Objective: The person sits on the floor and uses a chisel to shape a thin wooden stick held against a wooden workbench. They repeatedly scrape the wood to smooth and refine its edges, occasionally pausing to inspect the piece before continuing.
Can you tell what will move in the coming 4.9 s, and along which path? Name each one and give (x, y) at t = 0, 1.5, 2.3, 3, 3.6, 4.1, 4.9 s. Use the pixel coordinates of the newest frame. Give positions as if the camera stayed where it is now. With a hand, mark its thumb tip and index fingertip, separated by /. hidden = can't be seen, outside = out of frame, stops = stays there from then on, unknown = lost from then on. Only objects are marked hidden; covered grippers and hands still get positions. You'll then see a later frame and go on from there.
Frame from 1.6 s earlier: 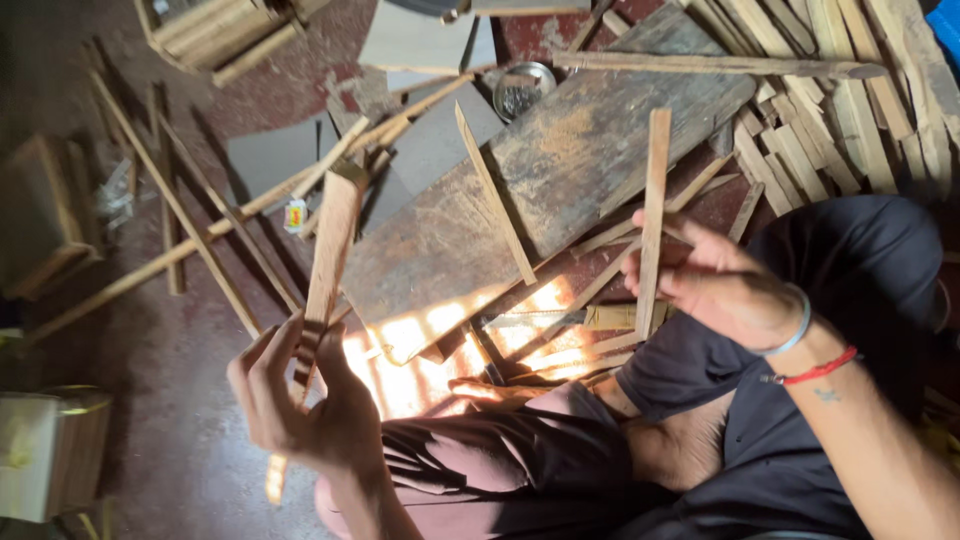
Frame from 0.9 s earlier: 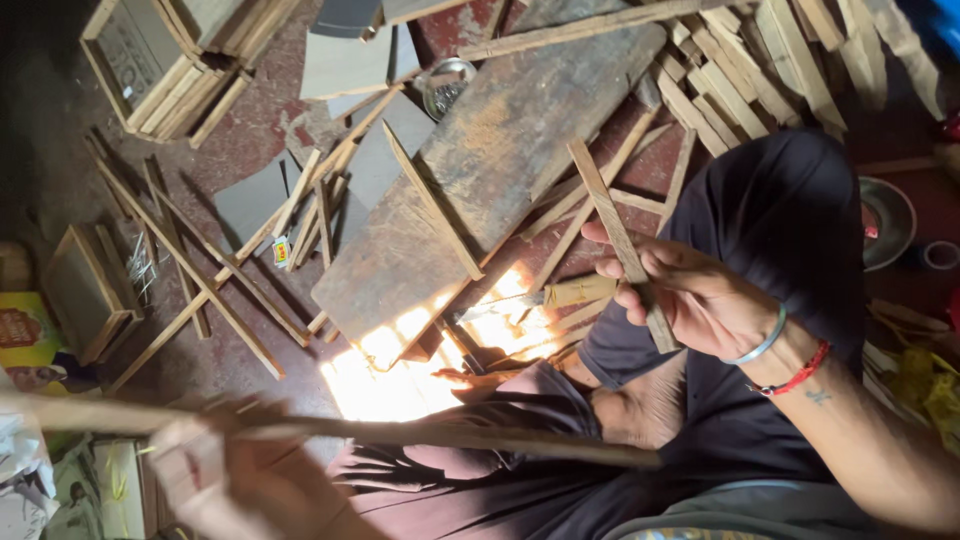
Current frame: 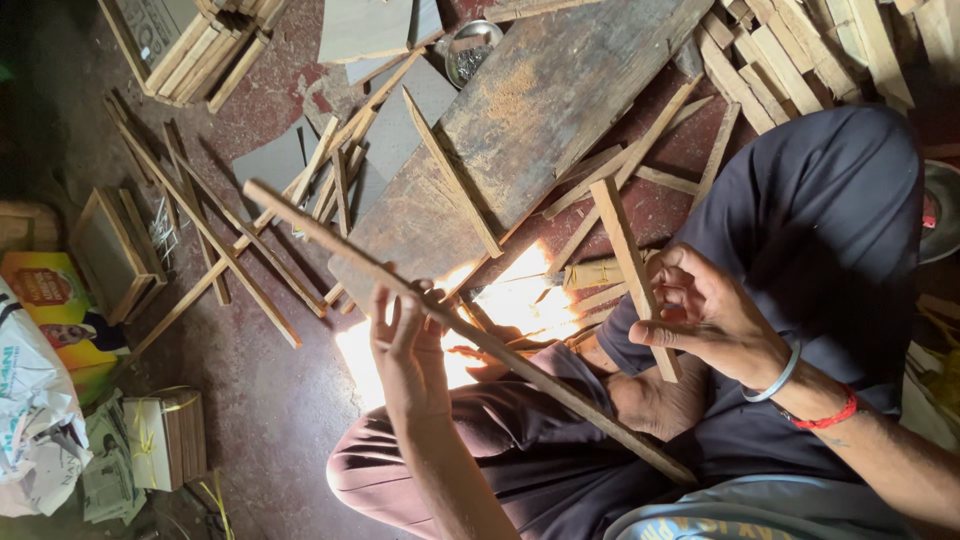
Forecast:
long thin wooden stick: (458, 326) (477, 262) (573, 251) (574, 248) (569, 251) (599, 230) (573, 222)
short flat wooden stick: (634, 280) (559, 210) (588, 178) (586, 165) (578, 168) (603, 147) (741, 137)
left hand: (415, 302)/(396, 268) (528, 309)/(488, 281) (627, 332)/(590, 301) (612, 313)/(591, 290) (609, 311)/(588, 290) (630, 301)/(608, 294) (543, 218)/(540, 173)
right hand: (635, 341)/(646, 292) (595, 278)/(571, 230) (598, 245)/(582, 184) (597, 241)/(583, 189) (589, 242)/(572, 191) (579, 244)/(579, 177) (778, 182)/(720, 117)

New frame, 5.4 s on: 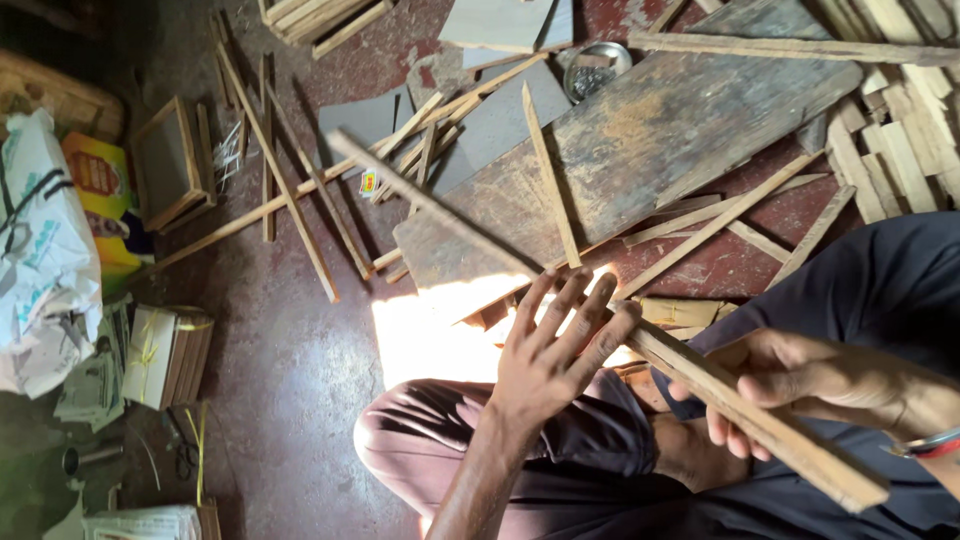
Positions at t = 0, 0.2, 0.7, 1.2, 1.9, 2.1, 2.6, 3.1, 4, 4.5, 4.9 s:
long thin wooden stick: (600, 312) (597, 278) (616, 201) (596, 210) (556, 216) (554, 218) (555, 218) (552, 221) (549, 215) (568, 214) (575, 208)
short flat wooden stick: (742, 405) (695, 390) (627, 318) (605, 307) (585, 307) (582, 309) (581, 309) (581, 310) (588, 316) stops
left hand: (622, 341)/(636, 305) (591, 317)/(604, 288) (640, 290)/(622, 282) (612, 278)/(607, 272) (583, 278)/(580, 269) (580, 279)/(577, 270) (579, 281)/(577, 272) (579, 280)/(579, 273) (581, 283)/(584, 278) (611, 294)/(568, 275) (608, 290)/(595, 294)
right hand: (740, 385)/(688, 388) (697, 389)/(660, 382) (627, 332)/(638, 311) (600, 319)/(617, 291) (637, 388)/(620, 343) (640, 391)/(619, 343) (636, 389)/(617, 343) (646, 387)/(611, 363) (654, 397)/(616, 372) (630, 409)/(614, 391) (628, 398)/(611, 371)

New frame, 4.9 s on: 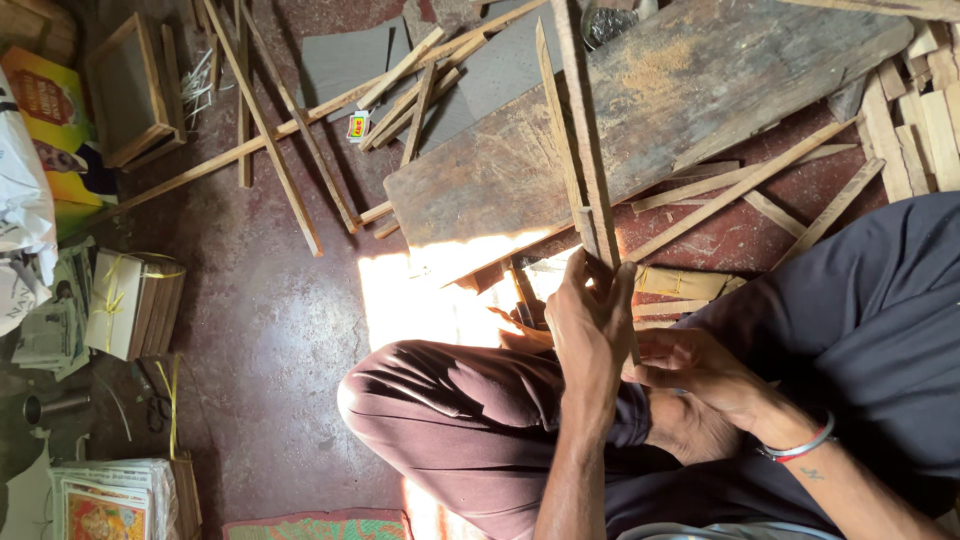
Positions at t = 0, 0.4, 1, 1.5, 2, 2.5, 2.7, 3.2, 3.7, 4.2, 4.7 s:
long thin wooden stick: (594, 172) (676, 150) (722, 150) (803, 148) (788, 168) (790, 174) (793, 177) (796, 180) (794, 179) (806, 188) (815, 186)
short flat wooden stick: (603, 288) (627, 266) (645, 263) (669, 256) (681, 231) (678, 232) (679, 234) (680, 237) (680, 228) (685, 239) (686, 239)
left hand: (630, 265)/(613, 269) (650, 280)/(616, 246) (653, 286)/(621, 247) (665, 308)/(609, 247) (607, 321)/(589, 276) (600, 310)/(583, 267) (597, 312)/(584, 269) (599, 314)/(585, 271) (596, 310)/(585, 280) (596, 307)/(592, 285) (595, 303)/(569, 272)
right hand: (640, 379)/(621, 350) (651, 268)/(647, 232) (650, 255)/(646, 241) (704, 231)/(703, 213) (761, 178)/(760, 165) (766, 182)/(765, 175) (764, 185)/(763, 179) (764, 193)/(760, 185) stops

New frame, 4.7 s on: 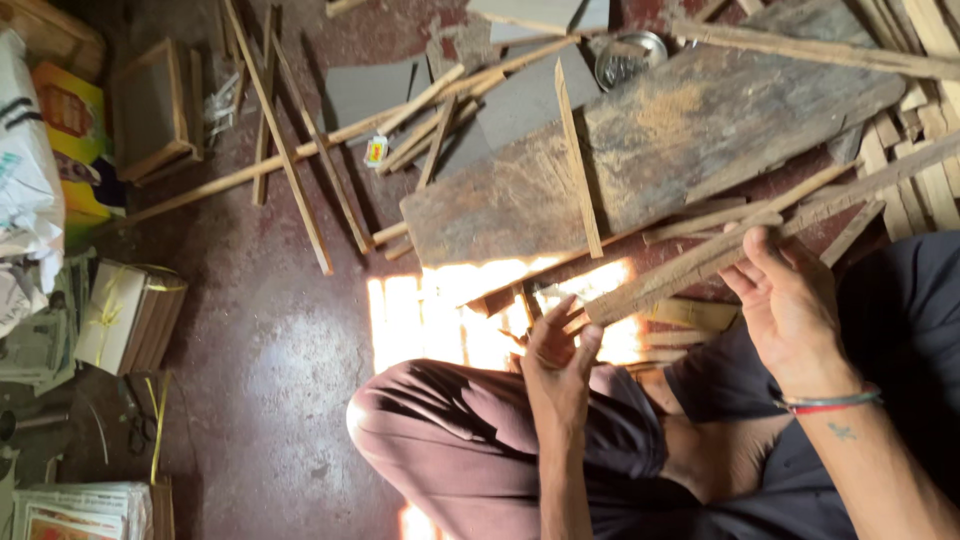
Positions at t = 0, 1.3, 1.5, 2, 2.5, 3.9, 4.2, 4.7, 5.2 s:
long thin wooden stick: (802, 219) (820, 160) (794, 170) (756, 159) (706, 167) (713, 132) (705, 131) (709, 122) (695, 146)
short flat wooden stick: (684, 266) (674, 240) (648, 247) (604, 242) (559, 233) (552, 226) (547, 227) (541, 229) (549, 228)
pointed wooden strip: (578, 159) (578, 159) (578, 159) (578, 159) (578, 159) (548, 189) (551, 184) (549, 176) (549, 176)
left hand: (599, 323)/(573, 294) (672, 258)/(670, 232) (655, 253)/(655, 234) (585, 237)/(595, 224) (565, 235)/(575, 209) (555, 224)/(562, 213) (553, 220)/(561, 218) (552, 222)/(558, 213) (551, 225)/(549, 203)
right hand: (756, 231)/(755, 222) (714, 234)/(713, 216) (691, 236)/(687, 217) (643, 205)/(643, 223) (628, 199)/(626, 201) (607, 264)/(609, 248) (594, 261)/(601, 252) (608, 204)/(604, 175) (602, 208)/(594, 190)

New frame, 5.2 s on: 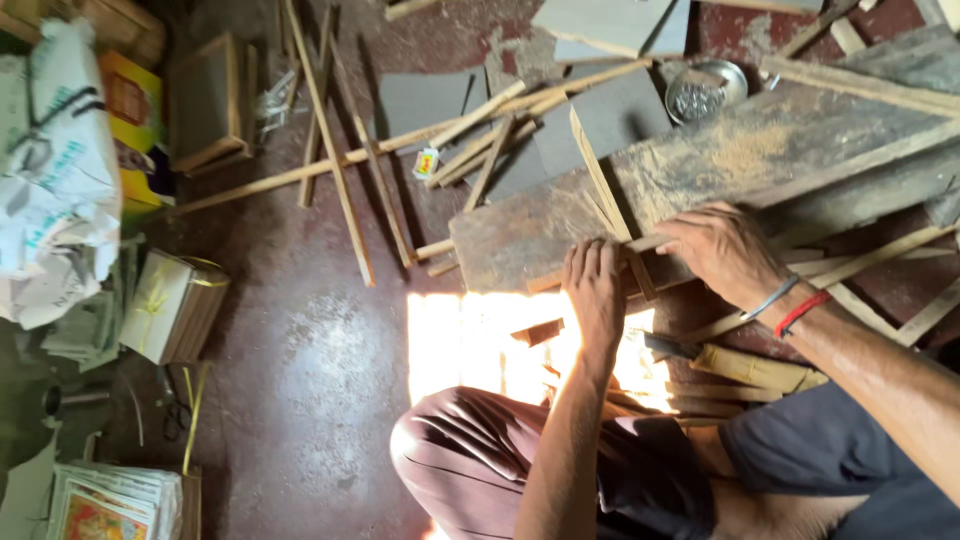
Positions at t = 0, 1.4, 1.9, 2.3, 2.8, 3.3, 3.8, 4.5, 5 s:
long thin wooden stick: (773, 195) (797, 174) (768, 168) (767, 158) (759, 168) (758, 177) (766, 169) (776, 171) (775, 174)
short flat wooden stick: (598, 261) (593, 257) (587, 244) (587, 244) (586, 246) (588, 254) (587, 247) (587, 251) (588, 257)
small hand saw with wooden handle: (696, 357) (841, 340) (681, 239) (682, 238) (674, 239) (666, 217) (666, 199) (685, 239) (668, 220)
right hand: (659, 247)/(652, 227) (850, 380)/(842, 353) (695, 271)/(697, 271) (699, 273)/(696, 272) (687, 269)/(690, 266) (685, 252)/(688, 268) (680, 243)/(680, 263) (705, 280)/(700, 279) (688, 265)/(685, 274)

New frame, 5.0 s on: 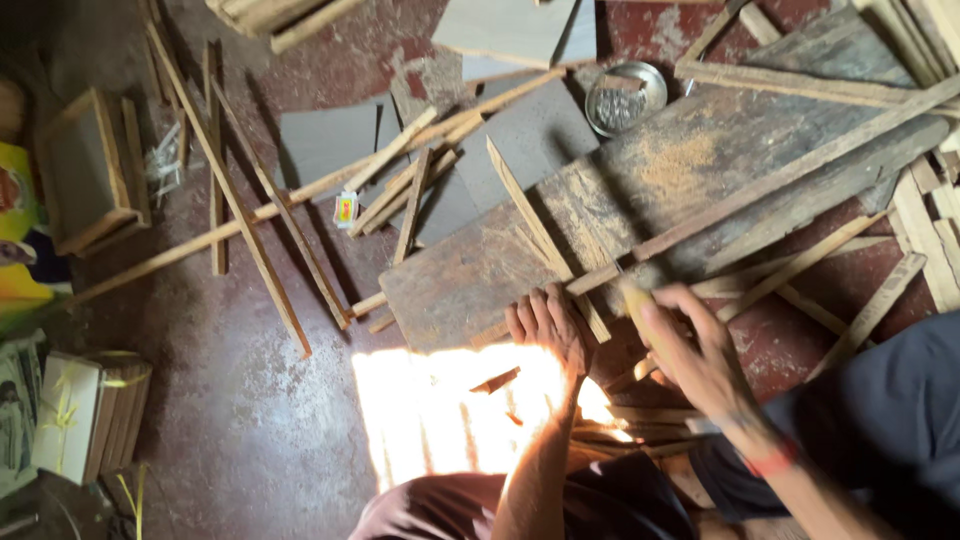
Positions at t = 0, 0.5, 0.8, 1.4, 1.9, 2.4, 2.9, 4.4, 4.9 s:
long thin wooden stick: (727, 204) (730, 196) (723, 195) (720, 203) (736, 226) (716, 201) (733, 242) (708, 187) (718, 214)
short flat wooden stick: (545, 305) (548, 293) (548, 286) (553, 298) (556, 307) (539, 286) (554, 310) (552, 273) (548, 289)
small hand saw with wooden handle: (624, 279) (627, 269) (622, 254) (623, 261) (656, 332) (637, 296) (635, 290) (640, 253) (643, 321)
left hand: (563, 314)/(546, 281) (573, 316)/(556, 284) (573, 319)/(556, 280) (576, 316)/(556, 276) (575, 317)/(556, 273) (566, 314)/(551, 276) (567, 307)/(554, 272) (578, 296)/(571, 269) (558, 292)/(543, 262)
right hand: (649, 318)/(647, 320) (657, 321)/(651, 318) (650, 303)/(647, 304) (653, 308)/(648, 314) (653, 322)/(648, 322) (656, 322)/(645, 328) (646, 313)/(639, 307) (681, 329)/(680, 309) (627, 290)/(623, 282)

